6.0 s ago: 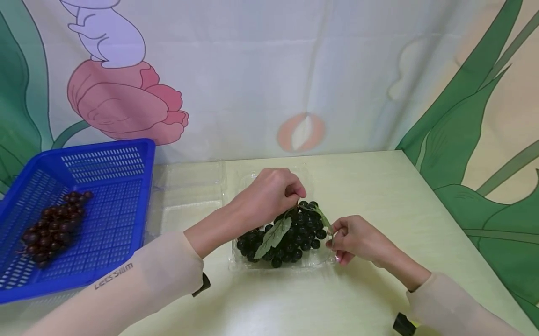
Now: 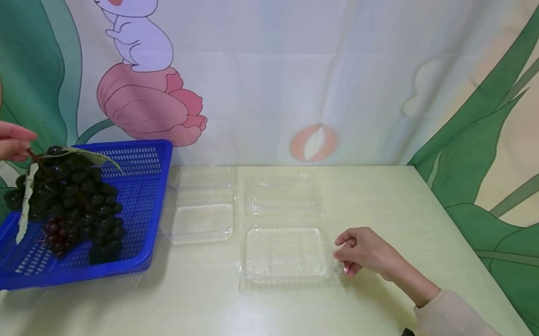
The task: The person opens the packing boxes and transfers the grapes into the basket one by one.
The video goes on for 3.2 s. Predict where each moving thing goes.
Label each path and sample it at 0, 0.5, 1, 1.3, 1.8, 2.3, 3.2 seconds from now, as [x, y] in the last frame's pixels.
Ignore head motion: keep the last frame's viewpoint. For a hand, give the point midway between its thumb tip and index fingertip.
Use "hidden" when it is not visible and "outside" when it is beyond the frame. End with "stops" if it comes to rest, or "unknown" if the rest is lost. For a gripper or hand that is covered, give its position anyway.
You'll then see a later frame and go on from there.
black grape bunch with leaves: hidden [97, 205] [108, 204] [113, 203] [120, 203] [127, 205] [128, 207]

